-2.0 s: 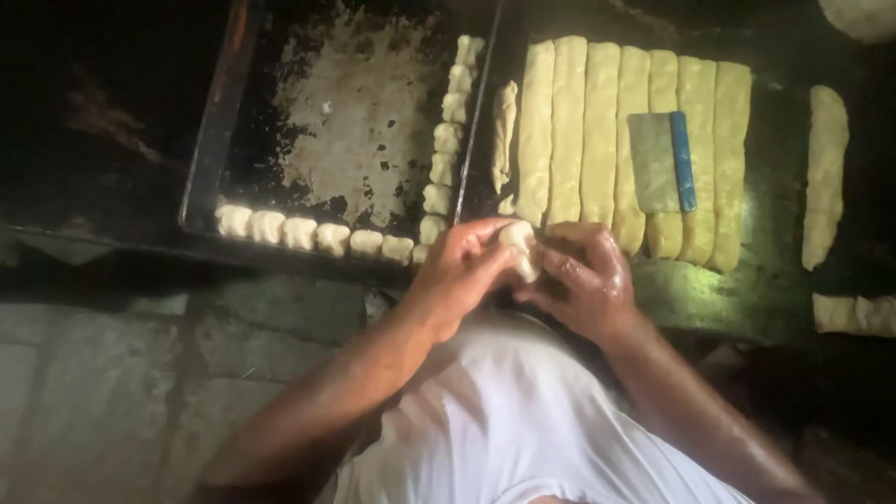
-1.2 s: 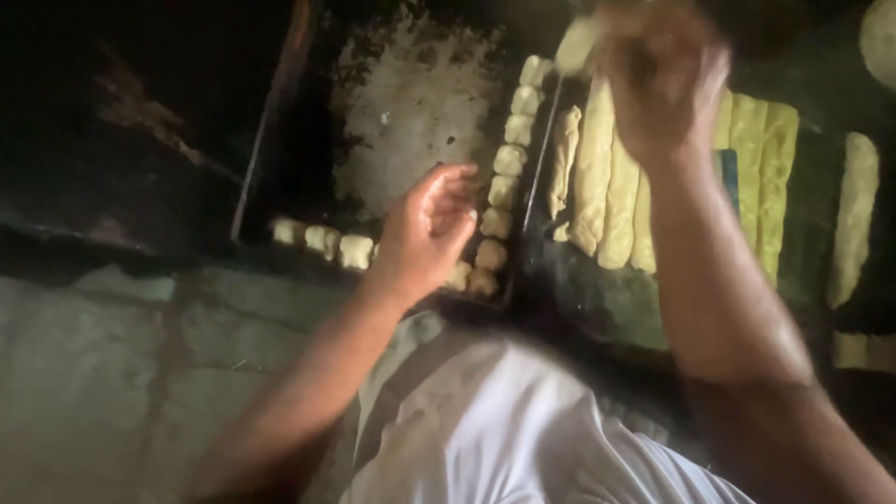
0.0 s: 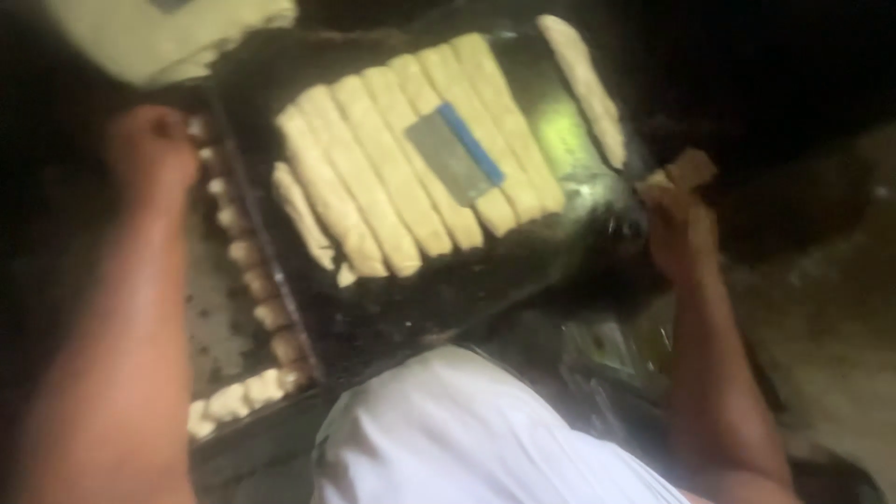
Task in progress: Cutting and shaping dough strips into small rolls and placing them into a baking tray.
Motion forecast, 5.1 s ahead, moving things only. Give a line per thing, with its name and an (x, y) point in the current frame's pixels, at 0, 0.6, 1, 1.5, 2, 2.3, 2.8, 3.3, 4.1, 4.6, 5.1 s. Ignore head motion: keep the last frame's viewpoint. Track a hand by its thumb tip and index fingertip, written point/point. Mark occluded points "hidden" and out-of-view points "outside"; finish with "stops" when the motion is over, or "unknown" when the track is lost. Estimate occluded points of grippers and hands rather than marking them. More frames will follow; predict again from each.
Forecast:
small dough roll: (196, 129) (208, 183) stops
small dough roll: (658, 183) (623, 234) (454, 334) (425, 380) (360, 406) (344, 395) (374, 420) (347, 411) (239, 496) (237, 453) (253, 452)
torn dough bits: hidden hidden hidden hidden (473, 469) (412, 412) (343, 347) stops
left hand: (171, 121)/(180, 126) (436, 305)/(424, 266) (453, 348)/(462, 327) (410, 398)/(408, 381) (352, 413)/(344, 424) (340, 423)/(330, 430) (391, 397)/(387, 381) (370, 383)/(372, 352) (234, 434)/(213, 394) (277, 400)/(278, 374) (294, 401)/(301, 377)
right hand: (657, 200)/(651, 187) (626, 239)/(634, 217) (466, 357)/(462, 324) (425, 369)/(413, 358) (473, 442)/(460, 438) (377, 330)/(366, 284) (397, 381)/(388, 392) (394, 432)/(371, 405) (304, 406)/(293, 397) (338, 346)/(324, 346) (467, 329)/(454, 327)

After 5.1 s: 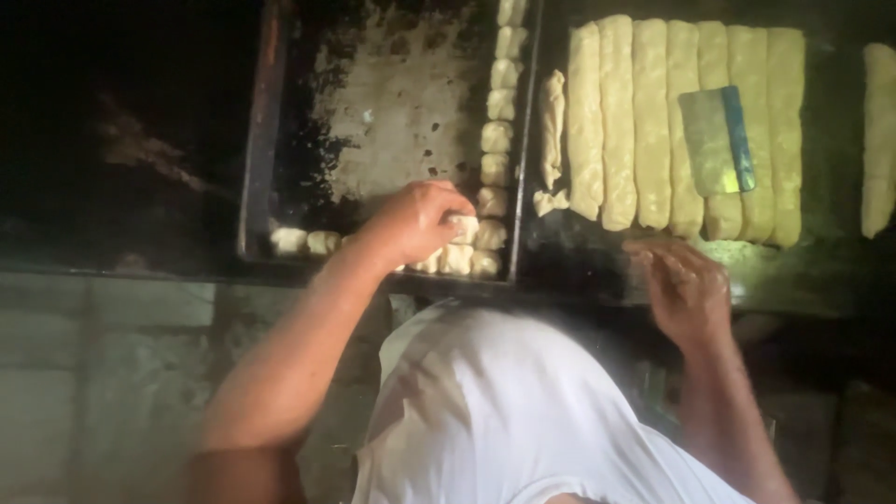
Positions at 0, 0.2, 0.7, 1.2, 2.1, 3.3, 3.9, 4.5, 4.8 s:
small dough roll: outside outside outside (680, 263) (610, 248) (545, 251) (563, 244) (571, 244) (566, 262)
left hand: (457, 228)/(469, 214) (445, 221)/(457, 216) (552, 175)/(558, 158) (650, 263)/(647, 230) (584, 250)/(597, 240) (535, 266)/(517, 205) (560, 254)/(562, 225) (556, 240)/(562, 212) (560, 254)/(543, 197)
right hand: (647, 250)/(634, 244) (681, 262)/(677, 248) outside (666, 275)/(670, 221) (603, 240)/(601, 224) (563, 240)/(557, 227) (584, 284)/(585, 270) (589, 249)/(585, 243) (581, 256)/(575, 236)

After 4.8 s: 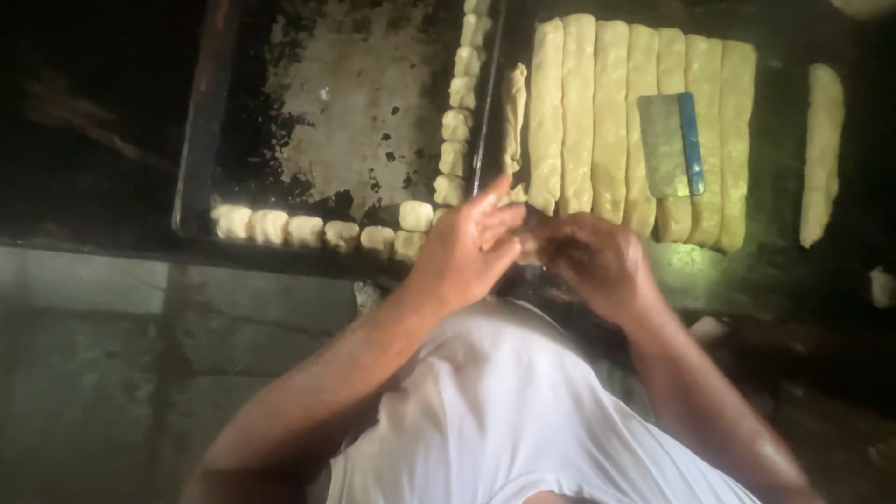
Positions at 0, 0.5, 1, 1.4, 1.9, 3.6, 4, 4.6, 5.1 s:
small dough roll: (528, 248) (533, 258) (468, 243) (418, 233) (283, 169) stops
long dough strip: (736, 146) (736, 146) (736, 146) (736, 146) (736, 146) (797, 256) (651, 249) (753, 275) (769, 279)
left hand: (523, 242)/(508, 186) (359, 194)/(346, 157) (384, 199)/(378, 174) (391, 225)/(401, 209) (380, 202)/(385, 171) (658, 246)/(669, 220) (561, 230)/(560, 216) (619, 235)/(618, 227) (667, 267)/(669, 256)
right hand: (542, 245)/(537, 225) (534, 264)/(536, 241) (447, 243)/(442, 222) (535, 239)/(528, 225) (675, 274)/(674, 257) unknown

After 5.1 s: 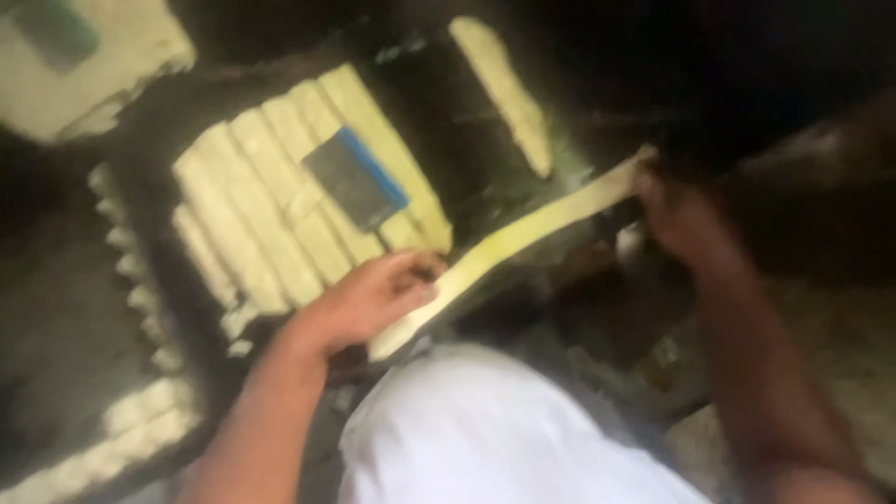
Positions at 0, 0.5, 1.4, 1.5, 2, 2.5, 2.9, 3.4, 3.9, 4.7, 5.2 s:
long dough strip: (514, 238) (513, 238) (530, 232) (534, 226) (540, 219) (528, 232) stops
blue-handled dough scraper: (354, 179) (354, 179) (354, 179) (354, 179) (354, 179) (354, 179) (407, 149) (445, 213) (435, 272) (602, 197) (660, 148)
left hand: (422, 297)/(429, 277) (418, 303)/(425, 273) (373, 309)/(374, 291) (362, 308)/(361, 292) (292, 343)/(276, 320) (261, 353)/(247, 339) (281, 334)/(267, 314) (321, 331)/(316, 311) (344, 319)/(333, 294) (361, 301)/(349, 279) (364, 296)/(354, 276)
right hand: (633, 189)/(632, 166) (570, 234)/(570, 201) (478, 295)/(478, 252) (462, 308)/(461, 267) (445, 328)/(439, 292) (433, 283)/(427, 272) (387, 147)/(399, 96) (419, 224)/(417, 183) (441, 289)/(449, 261) (612, 203)/(623, 183) (702, 143)/(705, 137)

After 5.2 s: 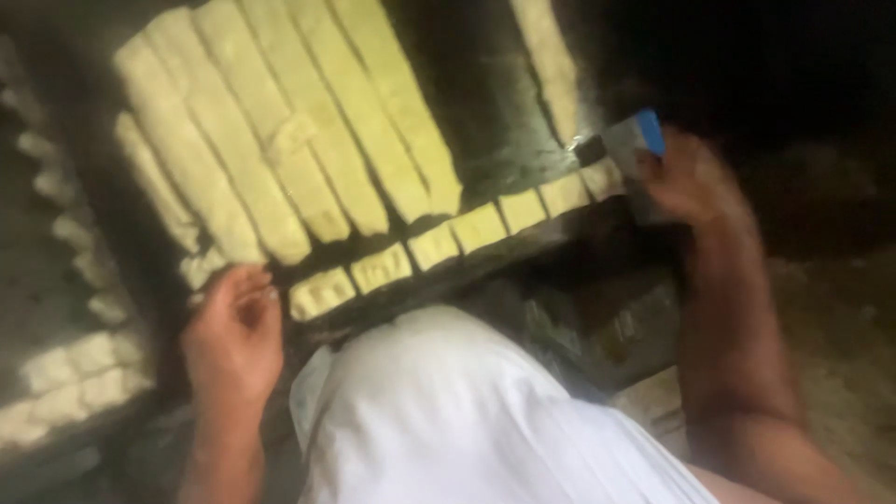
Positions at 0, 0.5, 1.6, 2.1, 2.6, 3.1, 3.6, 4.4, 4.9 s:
blue-handled dough scraper: (637, 158) (716, 123) (273, 144) stops
small dough piece: (321, 294) (321, 294) (265, 299) (268, 303) (291, 313) (228, 316) (263, 320) (40, 449) outside
left hand: (267, 295)/(258, 270) (291, 311)/(279, 284) (227, 345)/(248, 334) (153, 369)/(155, 345) (236, 365)/(211, 305) (185, 346)/(187, 309) (150, 357)/(102, 298) outside outside
right hand: (685, 157)/(689, 149) (696, 107)/(712, 84) (211, 365)/(203, 330) (227, 311)/(214, 306) (253, 307)/(259, 288) (236, 349)/(226, 350) (255, 332)/(246, 313) (24, 455)/(16, 411) (124, 345)/(94, 334)

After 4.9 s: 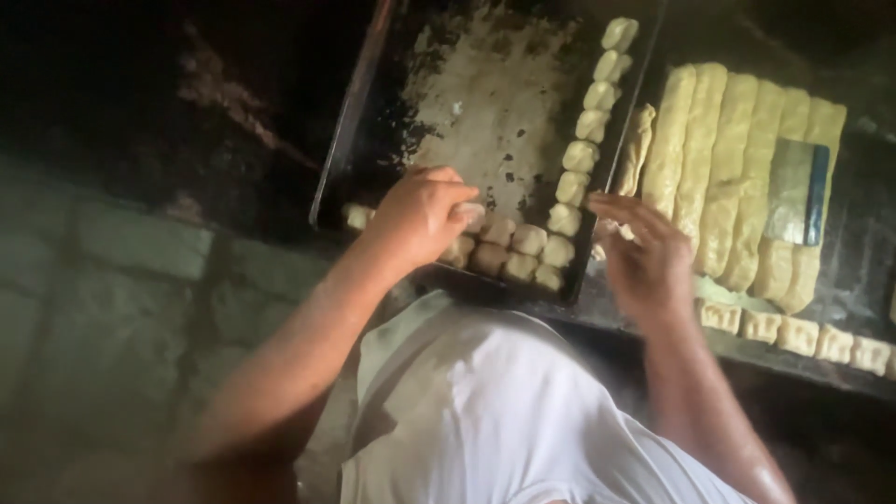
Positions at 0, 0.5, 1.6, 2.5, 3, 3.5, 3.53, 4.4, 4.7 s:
small dough piece: (469, 217) (450, 208) (490, 192) stops
small dough piece: hidden (689, 301) (530, 215) (585, 229) (614, 227) (629, 240) (625, 243) (657, 248) (644, 255)
left hand: (468, 207)/(472, 191) (446, 206)/(451, 199) (538, 228)/(541, 212) (597, 247)/(607, 219) (621, 245)/(633, 243) (646, 257)/(654, 245) (648, 260)/(654, 247) (668, 281)/(662, 275) (684, 287)/(682, 215)
right hand: (596, 231)/(587, 209) (708, 271)/(704, 272) (597, 228)/(584, 209) (626, 242)/(626, 234) (629, 277)/(653, 247) (672, 248)/(680, 218) (666, 249)/(668, 226) (697, 253)/(683, 217) (672, 251)/(669, 233)

